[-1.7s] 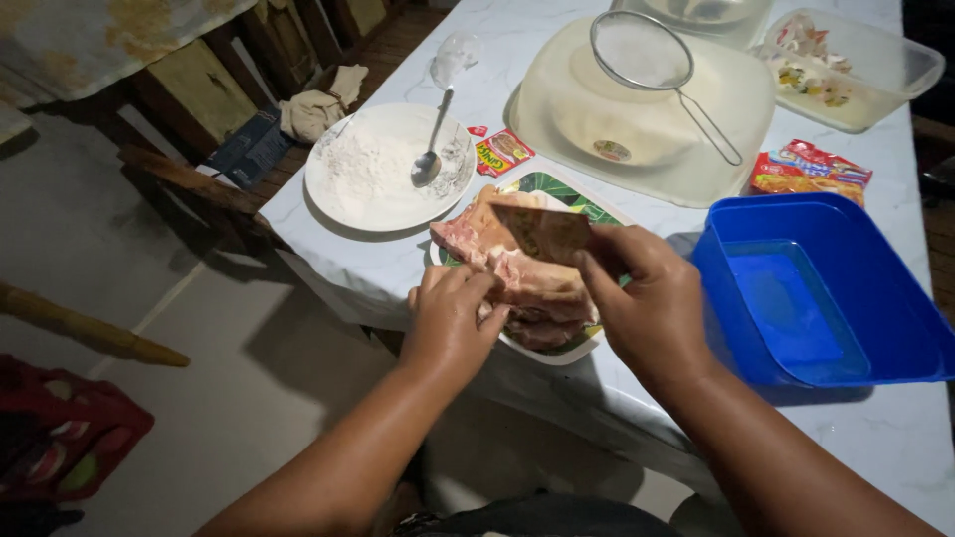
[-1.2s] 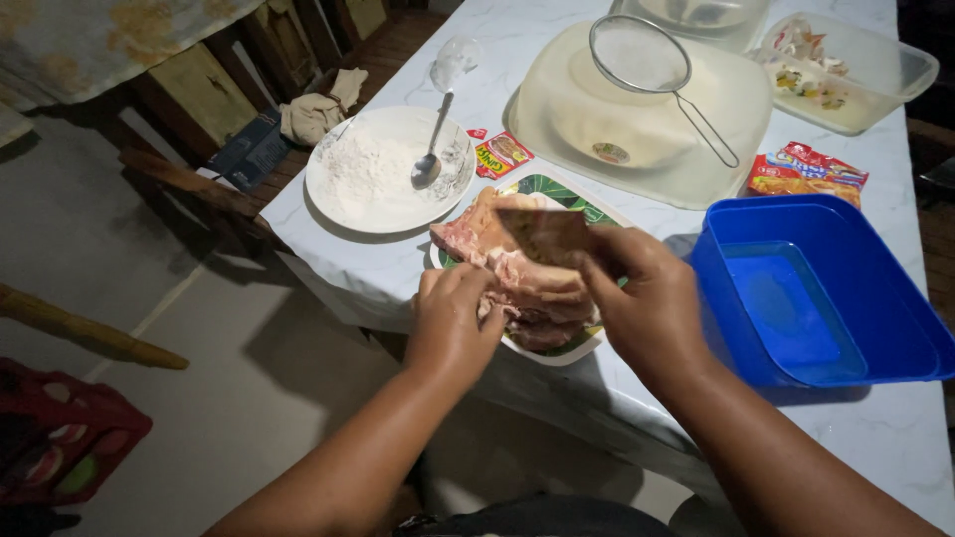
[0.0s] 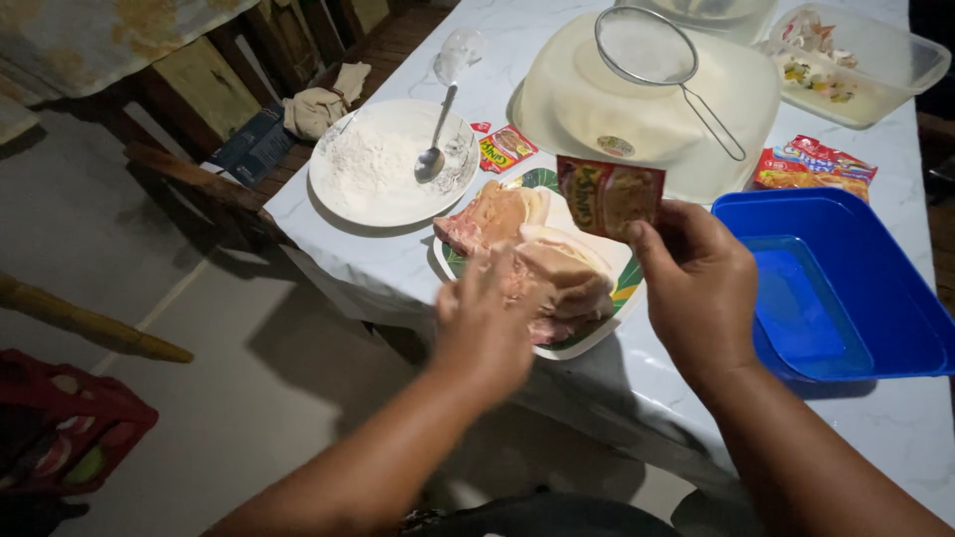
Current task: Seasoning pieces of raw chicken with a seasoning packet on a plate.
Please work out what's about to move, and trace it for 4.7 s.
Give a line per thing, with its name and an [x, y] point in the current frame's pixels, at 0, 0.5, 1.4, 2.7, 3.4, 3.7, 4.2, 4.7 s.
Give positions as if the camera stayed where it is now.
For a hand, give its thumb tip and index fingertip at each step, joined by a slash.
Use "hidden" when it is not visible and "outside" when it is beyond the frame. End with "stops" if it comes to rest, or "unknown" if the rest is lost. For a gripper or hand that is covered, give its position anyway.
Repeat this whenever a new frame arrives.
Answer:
red Ginisa seasoning packet: [609, 198] [638, 200] [617, 231] [692, 186] [588, 161] [561, 185] [559, 166] [583, 192]
raw meat slice with thick white fat: [557, 273] [560, 270] [567, 270] [589, 271] [558, 260] stops
left hand: [519, 332]/[541, 292] [548, 327]/[563, 285] [563, 322]/[569, 292] [604, 308]/[594, 261] [501, 245]/[500, 222] [512, 245]/[507, 225] [518, 257]/[517, 231] [524, 268]/[529, 234]
right hand: [636, 227]/[647, 214] [670, 225]/[681, 214] [653, 251]/[668, 234] [715, 217]/[724, 201] [616, 192]/[629, 171] [596, 208]/[604, 187] [590, 197]/[600, 175] [617, 219]/[626, 201]

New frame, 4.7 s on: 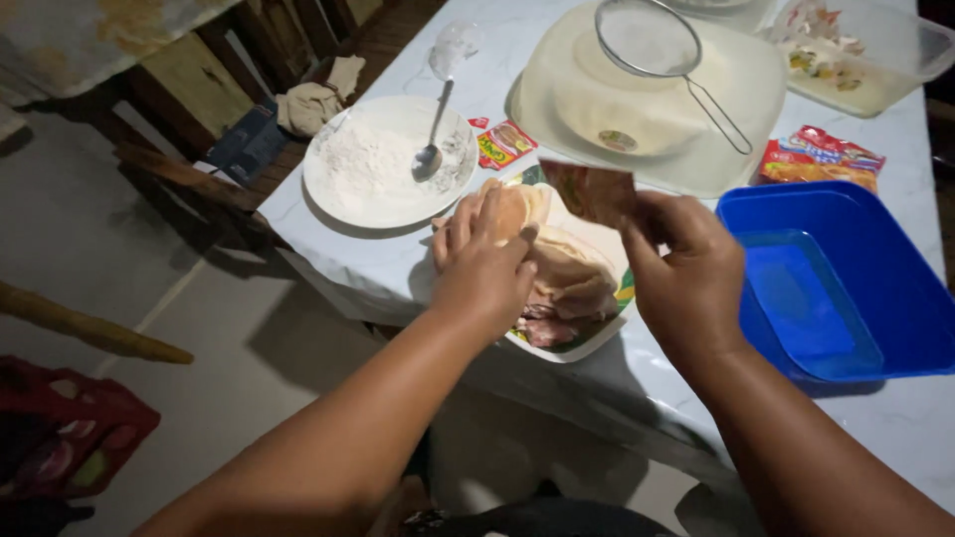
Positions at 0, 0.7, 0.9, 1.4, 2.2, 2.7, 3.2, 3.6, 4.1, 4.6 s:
red Ginisa seasoning packet: [589, 194] [664, 197] [670, 212] [709, 215] [675, 233] [661, 236] [655, 239] [673, 229] [744, 198] [749, 185]
raw meat slice with thick white fat: [567, 270] [587, 277] [594, 275] [607, 292] [611, 290] [600, 285] [595, 286] [590, 283] [594, 280] [570, 277]
raw meat slice with pink tip: [504, 210] [492, 218] [492, 218] [492, 218] [492, 218] [492, 218] [492, 218] [492, 218] [492, 218] [542, 205]
left hand: [530, 271]/[533, 237] [576, 293]/[571, 268] [582, 304]/[586, 275] [600, 287]/[609, 275] [602, 300]/[608, 285] [558, 315]/[589, 298] [565, 321]/[600, 292] [563, 303]/[588, 283] [603, 292]/[608, 271] [538, 224]/[536, 208]
right hand: [624, 222]/[634, 203] [700, 237]/[723, 214] [703, 249]/[724, 227] [728, 246]/[732, 236] [710, 262]/[727, 245] [693, 270]/[710, 245] [689, 266]/[705, 247] [708, 258]/[723, 247] [759, 230]/[754, 229] [764, 217]/[762, 220]

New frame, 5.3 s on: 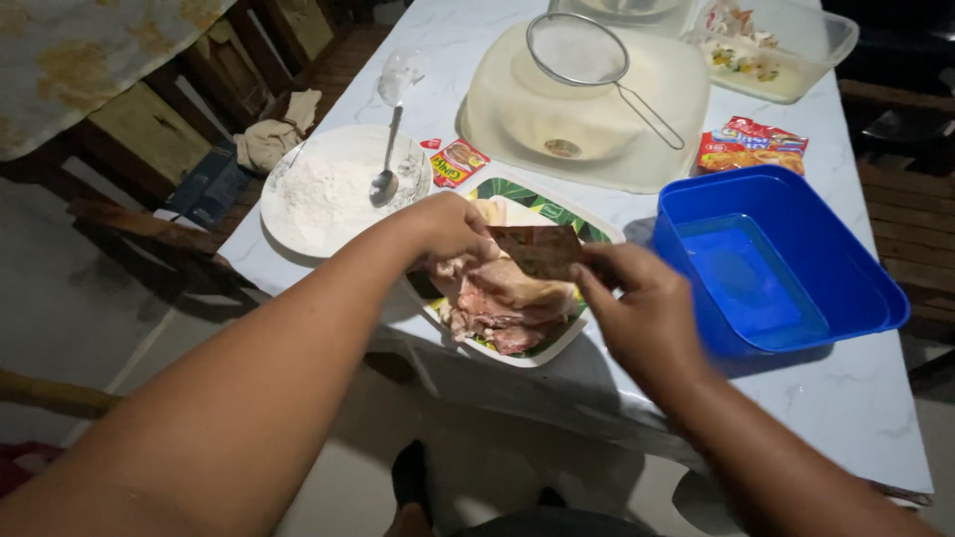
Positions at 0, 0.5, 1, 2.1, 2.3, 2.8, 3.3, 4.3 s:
red Ginisa seasoning packet: [537, 251] [508, 234] [571, 220] [611, 181] [593, 189] [598, 223] [621, 188] [582, 230]
raw meat slice with pink tip: [455, 257] [445, 252] [471, 217] [452, 229] stops
left hand: [491, 255]/[484, 249] [473, 241]/[475, 246] [495, 251]/[481, 253] [454, 349]/[481, 324] [461, 306]/[445, 281] [512, 290]/[494, 260] [505, 289]/[514, 287] [499, 275]/[505, 269]
right hand: [577, 272]/[588, 255] [547, 266]/[555, 243] [610, 248]/[620, 233] [643, 222]/[645, 209] [630, 224]/[635, 208] [636, 250]/[642, 235] [650, 229]/[658, 214] [617, 257]/[628, 241]

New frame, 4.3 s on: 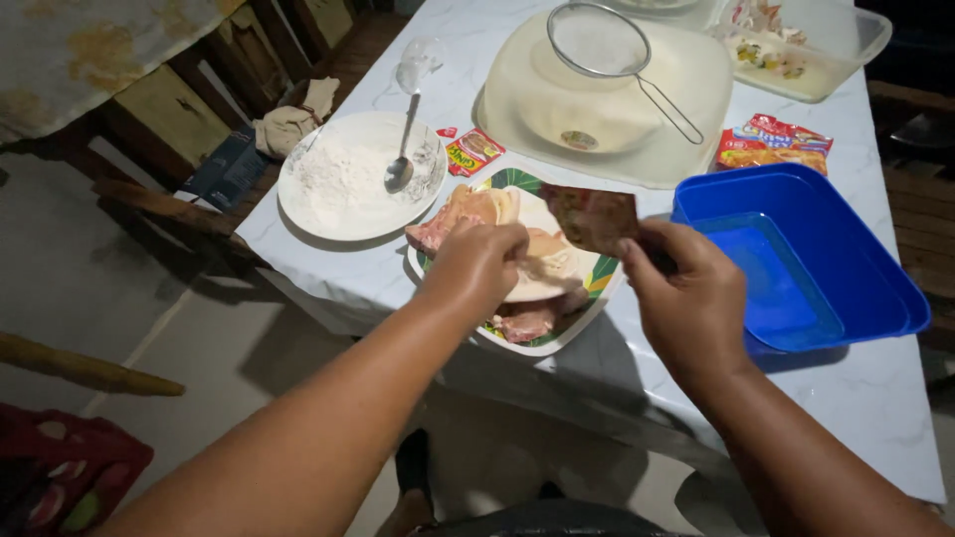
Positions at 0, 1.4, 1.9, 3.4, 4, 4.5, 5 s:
red Ginisa seasoning packet: [592, 219] [558, 218] [558, 208] [632, 210] [620, 235] [644, 211] [585, 230]
raw meat slice with thick white fat: [540, 267] [525, 264] [527, 261] [546, 266] [554, 265] [550, 264] [520, 264]
left hand: [508, 263]/[515, 257] [503, 291]/[517, 253] [498, 301]/[514, 256] [541, 318]/[552, 303] [547, 293]/[540, 271] [549, 319]/[575, 286] [464, 316]/[474, 294]
right hand: [627, 247]/[638, 232] [593, 253]/[608, 236] [595, 250]/[612, 231] [661, 246]/[668, 237] [653, 266]/[665, 254] [667, 248]/[674, 238] [617, 263]/[626, 251]

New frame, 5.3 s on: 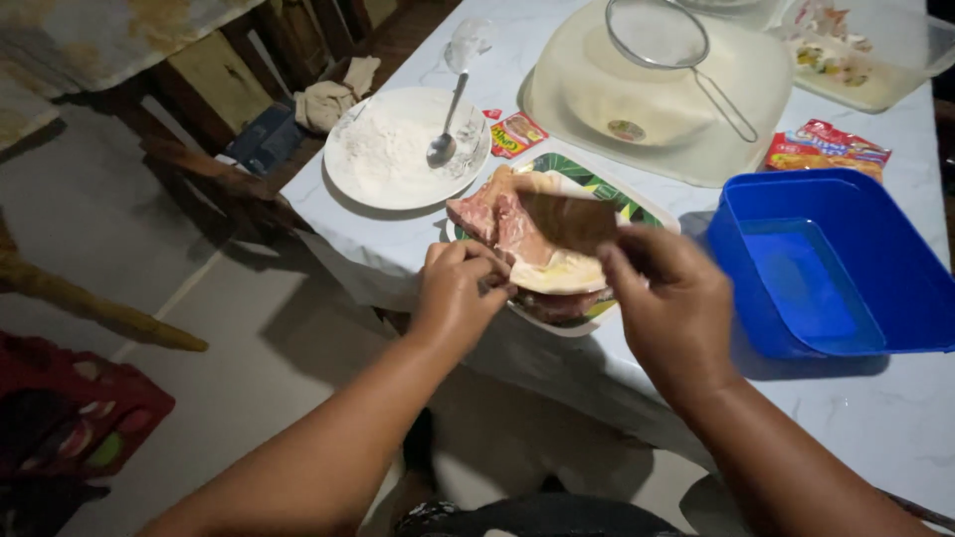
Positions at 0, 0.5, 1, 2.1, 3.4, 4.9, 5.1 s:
red Ginisa seasoning packet: [570, 221] [561, 197] [530, 175] [538, 136] [611, 138] [653, 113] [582, 189]
raw meat slice with thick white fat: [546, 251] [549, 247] [546, 250] [550, 257] [566, 249] [551, 268] [552, 266]
left hand: [508, 292]/[504, 277] [511, 292]/[504, 277] [508, 265]/[494, 251] [515, 266]/[499, 261] [547, 261]/[531, 242] [504, 270]/[511, 254] [504, 265]/[504, 254]
right hand: [606, 252]/[620, 232] [596, 231]/[607, 217] [563, 203]/[574, 186] [568, 167]/[577, 158] [648, 179]/[661, 163] [693, 143]/[703, 118] [625, 208]/[629, 189]

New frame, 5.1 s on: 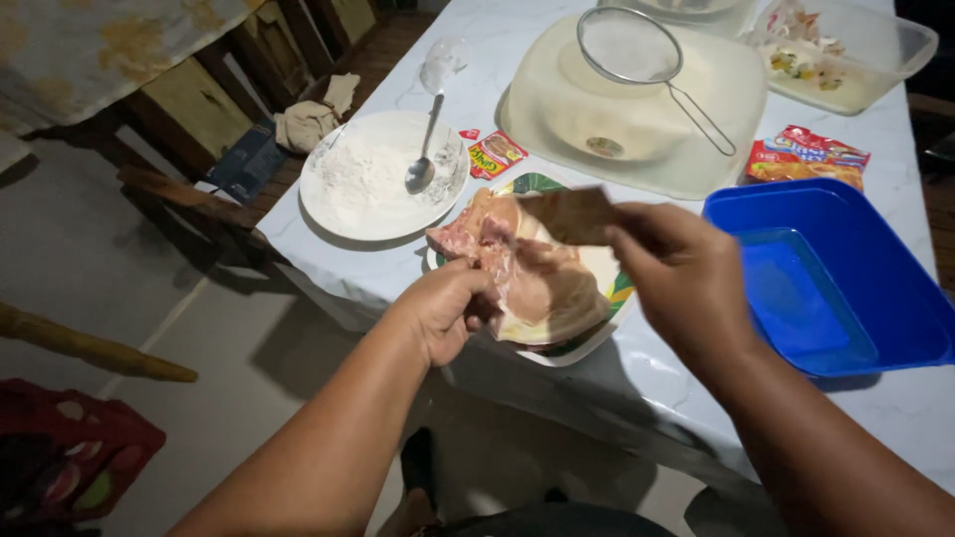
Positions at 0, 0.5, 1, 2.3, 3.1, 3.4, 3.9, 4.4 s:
red Ginisa seasoning packet: [570, 215] [612, 153] [593, 183] [613, 186] [576, 204] [556, 209] [570, 163] [558, 179]
raw meat slice with thick white fat: [543, 289] [551, 288] [557, 274] [539, 276] [534, 276] [530, 281] [532, 289] [531, 289]
left hand: [495, 289]/[495, 278] [500, 274]/[518, 267] [502, 262]/[508, 263] [540, 292]/[503, 244] [538, 353]/[539, 294] [522, 322]/[495, 265] [502, 285]/[500, 261] [495, 270]/[498, 258]
right hand: [614, 234]/[618, 214] [659, 188]/[665, 169] [647, 214]/[654, 192] [639, 213]/[634, 212] [617, 227]/[624, 213] [605, 222]/[610, 206] [602, 203]/[611, 190] [587, 211]/[595, 196]

